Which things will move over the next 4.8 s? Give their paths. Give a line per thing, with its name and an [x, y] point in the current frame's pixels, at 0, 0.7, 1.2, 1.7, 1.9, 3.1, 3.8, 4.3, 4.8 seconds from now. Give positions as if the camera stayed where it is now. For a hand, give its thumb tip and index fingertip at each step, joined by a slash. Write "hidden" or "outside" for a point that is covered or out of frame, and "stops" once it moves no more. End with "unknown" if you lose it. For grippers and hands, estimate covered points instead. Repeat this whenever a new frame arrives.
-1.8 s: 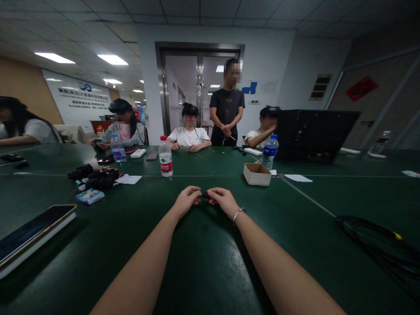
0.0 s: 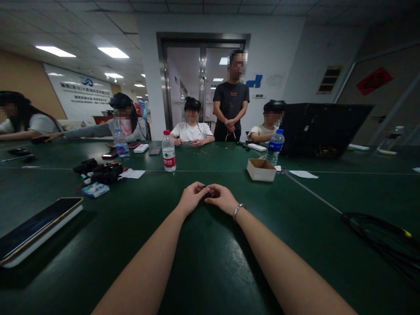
right hand: [205, 202]/[205, 190] [204, 199]/[207, 194] [207, 195]/[206, 189] [209, 189]/[208, 186] [209, 190]/[209, 187] [210, 194]/[209, 187] [210, 195]/[210, 186] [209, 195]/[210, 187] [204, 203]/[204, 187]

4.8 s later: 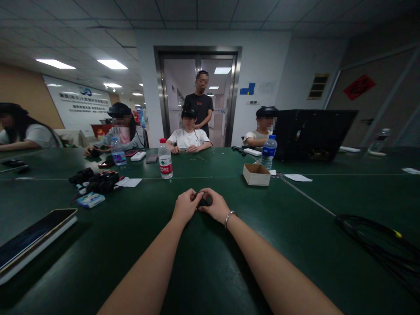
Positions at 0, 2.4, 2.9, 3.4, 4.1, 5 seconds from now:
small black car key fob: [205, 200] hidden hidden [166, 218] [203, 193] [203, 192]

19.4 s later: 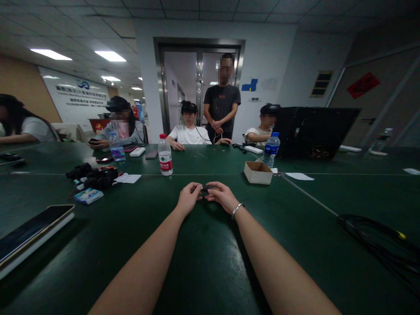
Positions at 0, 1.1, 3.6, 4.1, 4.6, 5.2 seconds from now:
small black car key fob: [204, 191] [204, 189] [262, 233] [212, 197] [207, 190] [202, 193]
right hand: [208, 191]/[207, 185] [207, 193]/[208, 185] [257, 237]/[252, 231] [208, 203]/[208, 198] [202, 196]/[203, 191] [201, 198]/[201, 193]

